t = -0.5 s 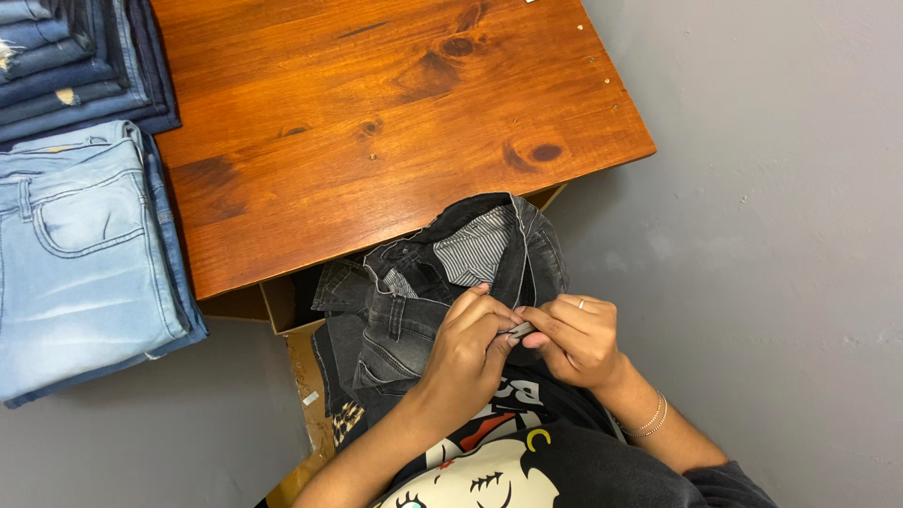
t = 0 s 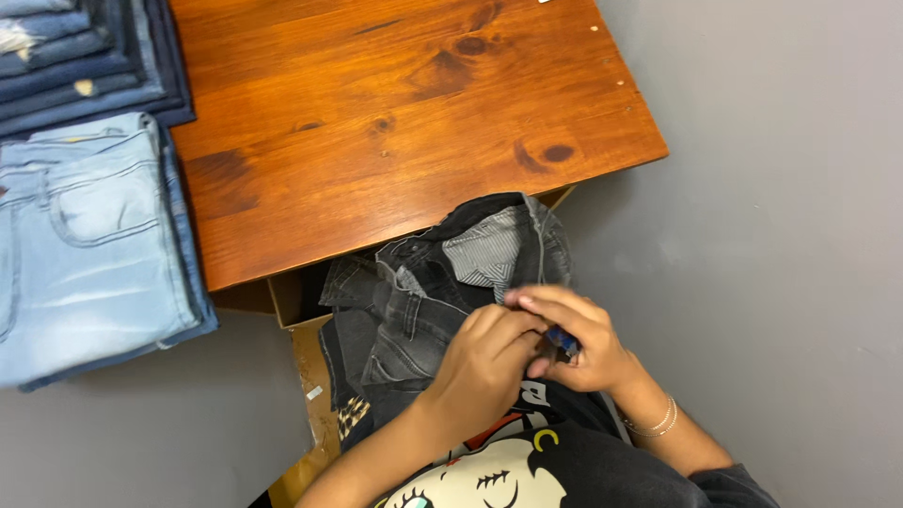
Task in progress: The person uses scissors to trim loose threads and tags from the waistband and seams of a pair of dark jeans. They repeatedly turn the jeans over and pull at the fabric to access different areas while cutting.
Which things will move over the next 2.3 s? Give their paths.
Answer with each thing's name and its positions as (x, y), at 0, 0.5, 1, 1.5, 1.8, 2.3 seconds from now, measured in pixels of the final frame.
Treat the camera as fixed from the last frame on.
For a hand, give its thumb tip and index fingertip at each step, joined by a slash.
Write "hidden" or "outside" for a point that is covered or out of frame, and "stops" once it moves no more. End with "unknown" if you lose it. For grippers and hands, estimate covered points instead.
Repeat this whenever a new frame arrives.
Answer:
dark gray jeans: (451, 294) (498, 311) (483, 326) (481, 327) (491, 319) (559, 296)
small blue thread scissors: (562, 339) (668, 340) (564, 321) (596, 319) (677, 295) (756, 215)
left hand: (528, 342)/(536, 340) (432, 344)/(411, 328) (475, 327)/(479, 319) (447, 321)/(447, 322) (465, 343)/(463, 304) (477, 320)/(482, 295)
right hand: (532, 374)/(526, 298) (616, 339)/(626, 332) (524, 357)/(512, 278) (547, 317)/(544, 332) (642, 293)/(622, 320) (749, 214)/(710, 256)

